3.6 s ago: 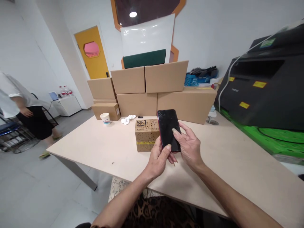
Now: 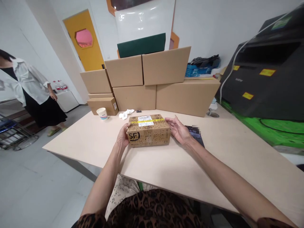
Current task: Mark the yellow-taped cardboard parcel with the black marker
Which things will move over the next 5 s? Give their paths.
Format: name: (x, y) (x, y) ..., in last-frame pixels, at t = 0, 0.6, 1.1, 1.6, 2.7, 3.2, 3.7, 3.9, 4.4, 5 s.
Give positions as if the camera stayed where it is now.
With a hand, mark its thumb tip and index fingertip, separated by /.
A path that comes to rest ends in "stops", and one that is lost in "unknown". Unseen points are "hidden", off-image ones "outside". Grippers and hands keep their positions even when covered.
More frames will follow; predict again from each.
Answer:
yellow-taped cardboard parcel: (148, 130) (151, 120) (151, 128) (150, 124) (152, 117) (157, 122) (155, 127) (157, 126) (158, 122) (158, 128)
left hand: (131, 124)/(131, 124) (133, 121)/(135, 119) (126, 115)/(134, 115) (128, 118)/(129, 116) (130, 125)/(131, 118) (127, 122)/(138, 120) (127, 121)/(134, 120) (129, 126)/(132, 119) (132, 127)/(133, 116) (135, 131)/(135, 118)
right hand: (174, 115)/(165, 119) (172, 117)/(165, 117) (168, 137)/(170, 110) (164, 140)/(172, 116) (177, 124)/(180, 112) (171, 136)/(177, 112) (169, 134)/(171, 117) (168, 132)/(176, 114) (173, 125)/(168, 118) (173, 131)/(173, 113)

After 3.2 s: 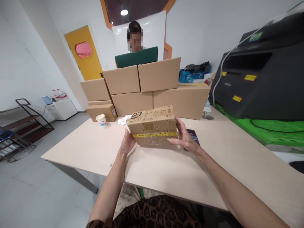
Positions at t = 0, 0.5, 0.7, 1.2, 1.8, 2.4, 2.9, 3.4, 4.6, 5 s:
yellow-taped cardboard parcel: (153, 126) (152, 131) (153, 130) (153, 126) (153, 131) (151, 133) (152, 131) (150, 126) (152, 129) (153, 128)
left hand: (127, 128)/(136, 125) (127, 127)/(133, 125) (128, 131)/(131, 124) (131, 132)/(132, 122) (135, 136)/(134, 123) (133, 130)/(132, 123) (132, 130)/(134, 128) (131, 132)/(130, 126) (128, 125)/(126, 115) (162, 143)/(162, 122)
right hand: (169, 140)/(173, 117) (167, 138)/(168, 121) (166, 136)/(173, 118) (170, 129)/(166, 122) (170, 134)/(169, 118) (168, 141)/(172, 124) (169, 136)/(171, 126) (170, 133)/(167, 121) (162, 147)/(172, 123) (162, 148)/(173, 125)

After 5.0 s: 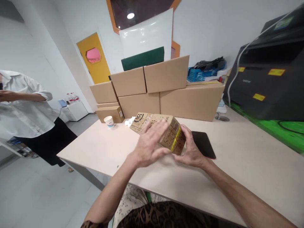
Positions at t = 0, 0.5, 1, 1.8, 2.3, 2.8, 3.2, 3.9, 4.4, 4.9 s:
yellow-taped cardboard parcel: (159, 131) (157, 129) (162, 120) (168, 124) (169, 118) (168, 123) (165, 121) (164, 119) (168, 125) (164, 127)
left hand: (168, 147)/(169, 125) (133, 125)/(139, 120) (147, 127)/(145, 120) (151, 130)/(146, 119) (152, 132)/(145, 121) unknown
right hand: (169, 152)/(181, 127) (176, 142)/(184, 120) (185, 128)/(183, 116) (187, 124)/(188, 112) (196, 121)/(195, 111) (194, 121)/(188, 115) (185, 127)/(187, 112) (181, 130)/(185, 114) (187, 124)/(184, 118) (185, 126)/(179, 121)

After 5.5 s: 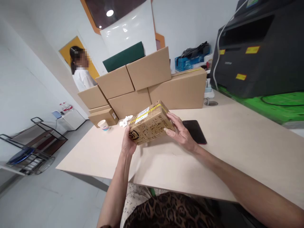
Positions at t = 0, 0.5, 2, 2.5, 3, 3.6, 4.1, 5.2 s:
yellow-taped cardboard parcel: (150, 123) (151, 118) (151, 128) (150, 129) (148, 126) (150, 128) (146, 129) (148, 127)
left hand: (130, 124)/(135, 123) (138, 130)/(134, 121) (134, 136)/(134, 126) (131, 136)/(131, 128) (135, 138)/(129, 123) (135, 134)/(130, 123) unknown

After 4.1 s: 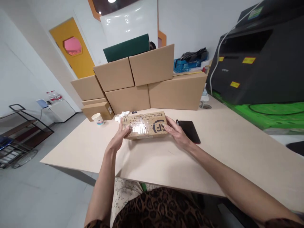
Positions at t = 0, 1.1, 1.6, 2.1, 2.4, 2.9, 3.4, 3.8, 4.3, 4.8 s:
black marker: (178, 122) hidden (179, 113) (187, 99) (184, 106) (187, 114) (177, 111) (182, 112) (181, 111) (184, 113)

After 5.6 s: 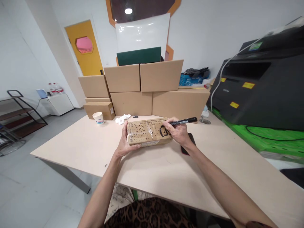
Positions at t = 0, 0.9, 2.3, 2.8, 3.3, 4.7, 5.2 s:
yellow-taped cardboard parcel: (149, 132) (150, 132) (140, 128) (136, 126) hidden (152, 141) (149, 143)
black marker: (181, 122) (184, 126) (161, 142) (158, 139) (172, 131) (182, 128) (182, 128)
left hand: (140, 147)/(126, 121) (140, 146)/(125, 121) (125, 128)/(128, 123) (121, 128)/(121, 123) unknown
right hand: (163, 122)/(165, 126) (176, 125)/(176, 126) (168, 128)/(161, 126) (160, 139)/(154, 133) (162, 138)/(157, 134) (173, 127)/(167, 126) (172, 124)/(163, 128)

